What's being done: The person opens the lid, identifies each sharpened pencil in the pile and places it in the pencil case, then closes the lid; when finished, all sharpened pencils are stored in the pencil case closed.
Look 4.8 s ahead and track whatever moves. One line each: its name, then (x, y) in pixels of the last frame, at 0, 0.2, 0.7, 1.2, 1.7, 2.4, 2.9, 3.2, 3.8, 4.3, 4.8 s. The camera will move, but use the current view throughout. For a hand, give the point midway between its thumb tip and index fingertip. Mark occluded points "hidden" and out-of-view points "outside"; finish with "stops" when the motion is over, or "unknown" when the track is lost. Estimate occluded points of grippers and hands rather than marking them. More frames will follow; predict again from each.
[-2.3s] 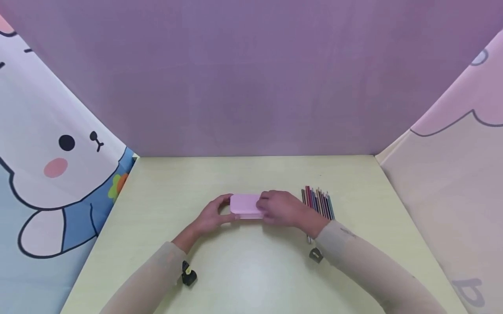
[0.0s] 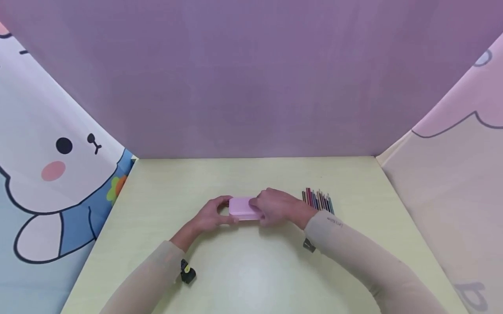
right hand: (257, 216) (260, 215) (259, 215) (270, 212) (285, 210) (289, 196) (289, 186) (289, 181) (288, 178) (288, 177) (292, 175)

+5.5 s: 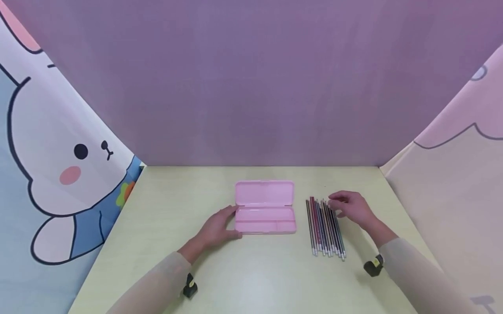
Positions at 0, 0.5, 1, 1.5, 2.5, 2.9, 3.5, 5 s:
gray-green pencil: (340, 231) (340, 231) (340, 231) (341, 232) (345, 229) (339, 217) (303, 205) (264, 212)
right hand: (328, 200) (340, 220) (338, 228) (338, 227) (343, 226) (337, 214) (299, 205) (263, 213)

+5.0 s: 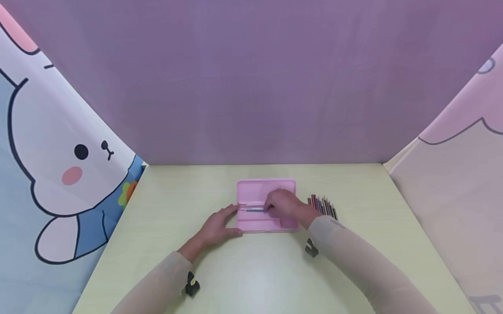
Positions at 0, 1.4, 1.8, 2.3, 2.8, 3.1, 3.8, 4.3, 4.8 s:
dark pencil: (341, 233) (341, 233) (341, 233) (341, 233) (341, 233) (341, 232) (344, 232) (345, 223) (333, 214)
right hand: (265, 212) (305, 201) (336, 213) (338, 220) (337, 224) (338, 224) (338, 224) (340, 214) (330, 206)

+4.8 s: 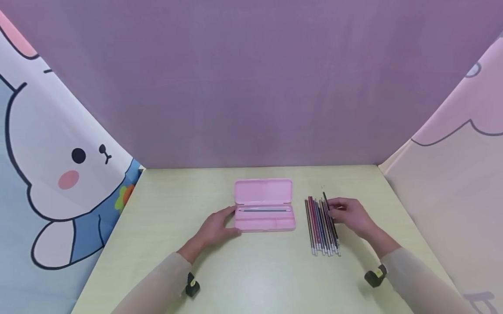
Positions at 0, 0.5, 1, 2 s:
dark pencil: (330, 215) (315, 207) (289, 205) (266, 208)
right hand: (327, 208) (308, 202) (282, 204) (260, 210)

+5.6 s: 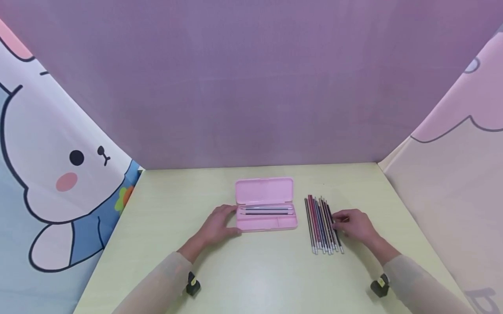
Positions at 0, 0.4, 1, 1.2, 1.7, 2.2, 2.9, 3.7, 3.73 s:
dark pencil: (336, 227) (337, 227) (336, 226) (338, 225) (333, 208) (311, 202) (272, 206) (267, 211) (267, 211)
right hand: (331, 223) (332, 223) (334, 223) (335, 221) (331, 203) (308, 199) (270, 208) (263, 212) (263, 212)

